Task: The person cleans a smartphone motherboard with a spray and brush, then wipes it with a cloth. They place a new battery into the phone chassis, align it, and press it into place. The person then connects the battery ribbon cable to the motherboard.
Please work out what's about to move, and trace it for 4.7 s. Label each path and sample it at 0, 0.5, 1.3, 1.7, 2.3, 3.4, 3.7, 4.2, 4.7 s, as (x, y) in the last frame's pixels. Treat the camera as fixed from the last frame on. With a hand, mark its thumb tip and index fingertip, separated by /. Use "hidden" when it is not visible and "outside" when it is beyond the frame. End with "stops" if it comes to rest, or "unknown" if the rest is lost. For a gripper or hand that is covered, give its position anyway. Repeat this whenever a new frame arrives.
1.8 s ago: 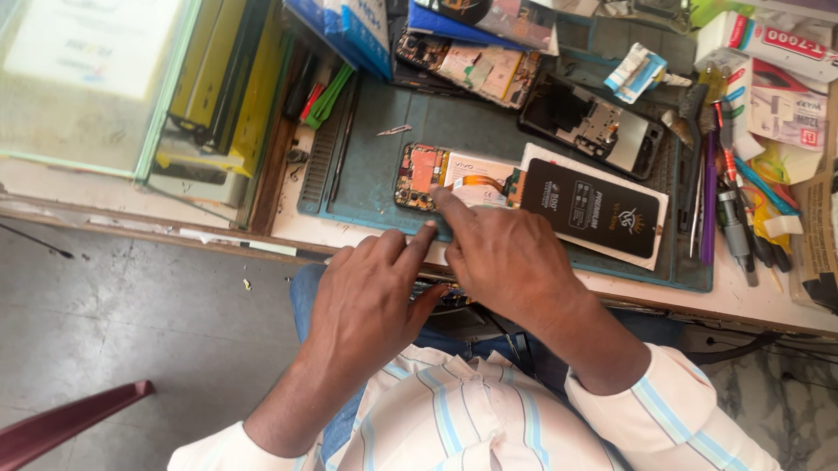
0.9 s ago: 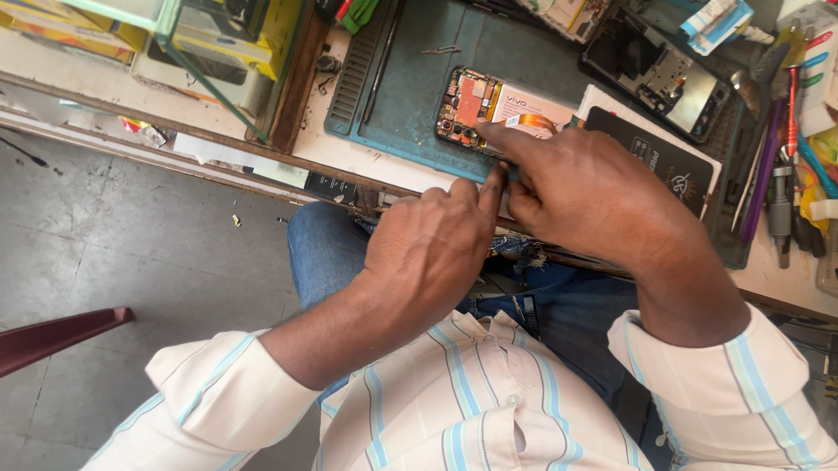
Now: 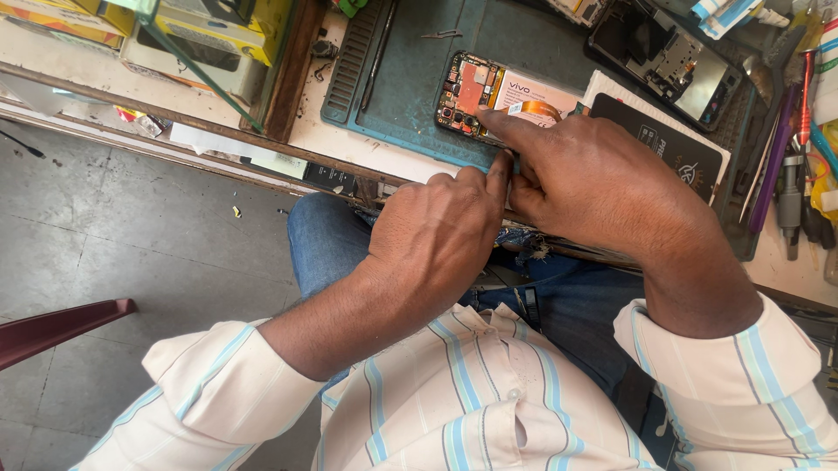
left hand: (470, 212)/(487, 153) (477, 215)/(486, 156) (486, 228)/(488, 153) (490, 234)/(491, 159) (490, 237)/(500, 163) (498, 236)/(501, 173) (472, 157)/(476, 116) (476, 155)/(493, 113) (479, 152)/(489, 117)
right hand: (517, 183)/(491, 115) (517, 187)/(492, 113) (511, 191)/(493, 119) (510, 186)/(492, 120) (516, 191)/(498, 116) (524, 191)/(510, 115) (512, 225)/(515, 146) (502, 228)/(518, 177) (492, 231)/(520, 169)

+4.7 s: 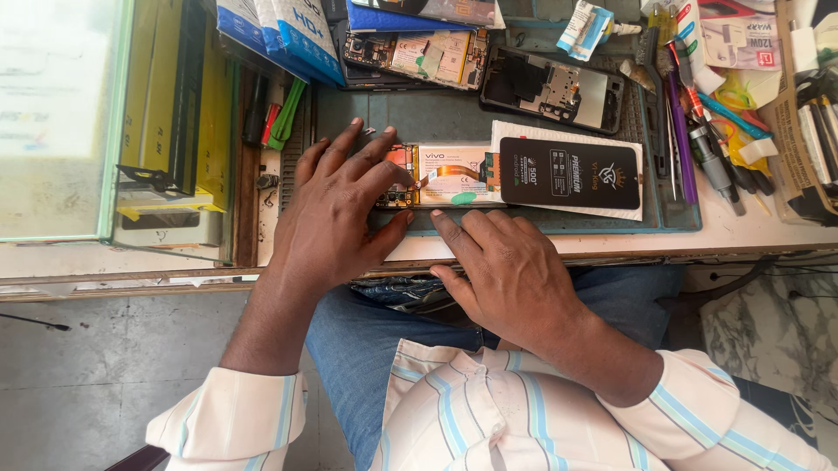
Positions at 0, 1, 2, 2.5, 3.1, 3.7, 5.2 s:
left hand: (403, 214)/(401, 184) (413, 210)/(408, 139) (407, 218)/(395, 147) (400, 214)/(392, 159) stops
right hand: (435, 276)/(441, 217) (563, 227)/(597, 186) (577, 225)/(619, 177) stops

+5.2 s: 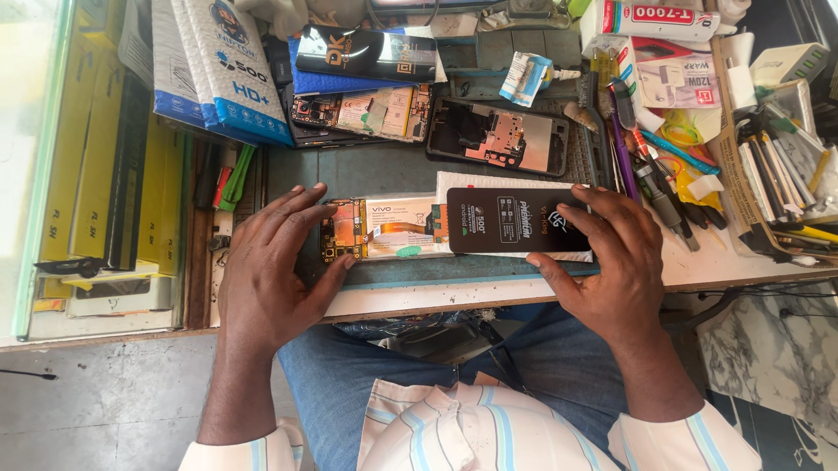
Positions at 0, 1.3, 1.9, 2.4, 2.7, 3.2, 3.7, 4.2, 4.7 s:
left hand: (347, 257)/(330, 210) (340, 256)/(331, 214) (376, 293)/(345, 211) (379, 293)/(349, 215) (381, 292)/(349, 208) (378, 292)/(356, 243) (371, 287)/(346, 234) (369, 279)/(339, 223) (371, 280)/(338, 216)

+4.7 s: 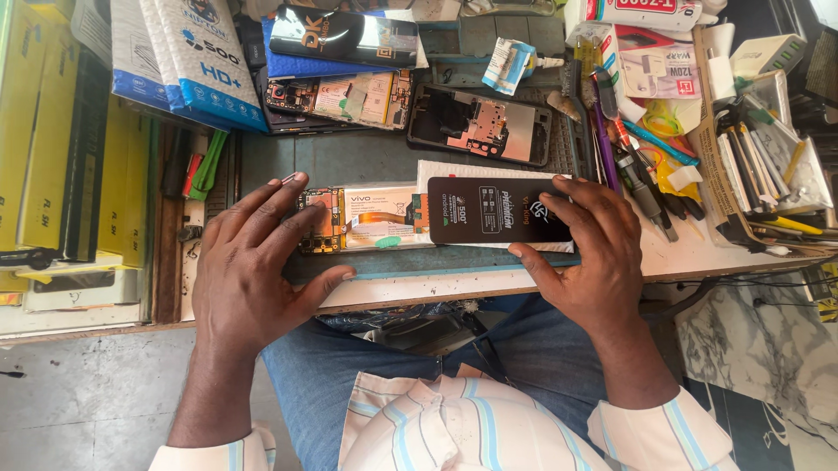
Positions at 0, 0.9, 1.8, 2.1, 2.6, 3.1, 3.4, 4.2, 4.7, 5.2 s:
left hand: (353, 273)/(317, 206) (350, 265)/(312, 204) (336, 259)/(300, 201) (337, 258)/(302, 202) (336, 258)/(301, 206) (336, 259)/(301, 207) (335, 256)/(299, 201) (331, 253)/(299, 199) stops
right hand: (513, 250)/(547, 200) (525, 238)/(560, 186) (337, 197)/(343, 185) (336, 205)/(350, 176) (328, 213)/(342, 191) (353, 192)/(363, 176) (328, 220)/(337, 202) (341, 225)/(347, 214) (339, 229)/(347, 213) (345, 225)/(348, 215)

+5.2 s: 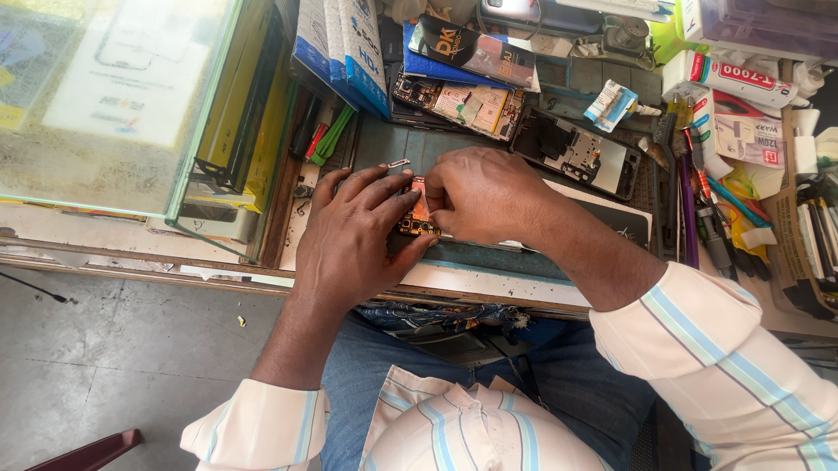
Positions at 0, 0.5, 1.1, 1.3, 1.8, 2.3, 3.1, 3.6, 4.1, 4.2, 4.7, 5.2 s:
opened vivo phone chassis with battery: (420, 213) (420, 213) (420, 213) (420, 213) (420, 213) (420, 213) (420, 213) (420, 213) (420, 213) (420, 213) (420, 213) (529, 222)
black replacement screen with white foam sleeve: (596, 221) (596, 221) (596, 221) (596, 221) (589, 229) (588, 234) (367, 132) (101, 10) outside stops
left hand: (428, 238)/(414, 194) (429, 239)/(415, 193) (427, 237)/(415, 192) (429, 236)/(417, 193) (431, 242)/(417, 191) (432, 241)/(415, 186) (429, 237)/(409, 183) (428, 227)/(412, 177) (430, 244)/(403, 161) (428, 244)/(404, 160) (422, 246)/(418, 170) (416, 251)/(413, 173)
right hand: (445, 223)/(447, 215) (444, 222)/(444, 213) (449, 220)/(446, 214) (440, 221)/(443, 209) (561, 277)/(564, 198) (573, 278)/(582, 213) unknown

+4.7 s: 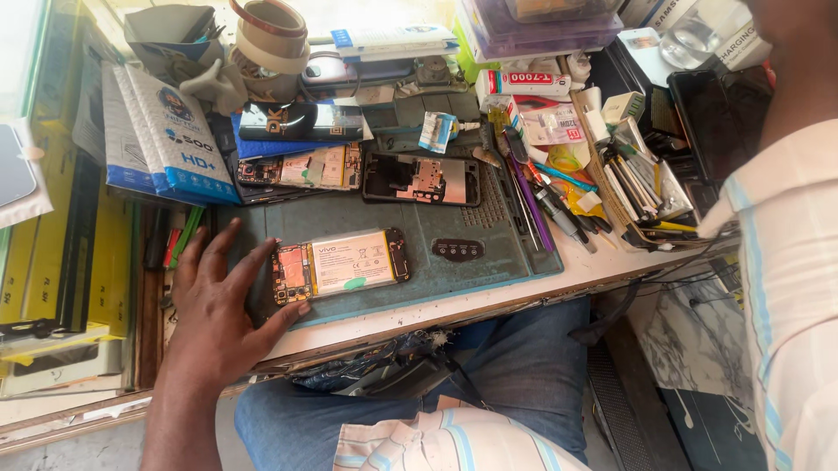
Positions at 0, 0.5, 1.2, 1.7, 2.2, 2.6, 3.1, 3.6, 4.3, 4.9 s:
clear spray bottle: (693, 38) (635, 43) (413, 357) (408, 364) (409, 366) (408, 371) (410, 370) (413, 360) (373, 355) (387, 339)
left hand: (301, 309)/(271, 243) (294, 317)/(262, 249) (317, 319)/(267, 244) (333, 323)/(279, 247) stops
right hand: (688, 108)/(744, 62) (702, 155)/(783, 79) (401, 370)/(407, 250) (382, 370)/(394, 266) (384, 377)/(400, 263) (384, 383)/(396, 274) (385, 383)/(397, 273) (390, 376)/(402, 258) (361, 370)/(349, 245) (372, 363)/(341, 251)

